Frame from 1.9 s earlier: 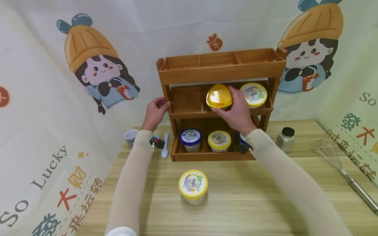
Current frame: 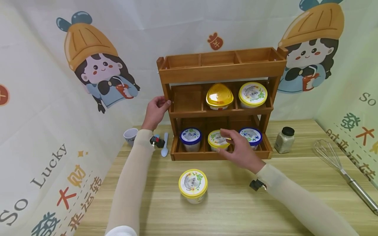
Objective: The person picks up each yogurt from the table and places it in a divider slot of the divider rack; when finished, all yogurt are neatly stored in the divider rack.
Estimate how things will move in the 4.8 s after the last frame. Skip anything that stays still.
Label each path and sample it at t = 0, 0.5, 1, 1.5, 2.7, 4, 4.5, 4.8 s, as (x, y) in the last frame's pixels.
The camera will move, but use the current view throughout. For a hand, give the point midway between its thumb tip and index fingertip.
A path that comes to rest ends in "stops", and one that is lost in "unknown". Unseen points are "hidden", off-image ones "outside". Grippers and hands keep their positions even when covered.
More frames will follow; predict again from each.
yogurt cup with round yellow-rimmed lid: (193, 186) (193, 186) (193, 186) (193, 186) (196, 158) (190, 104) (184, 100) (184, 97)
right hand: (212, 139) (201, 154) (193, 167) (190, 176) (193, 153) (187, 105) (183, 102) (181, 100)

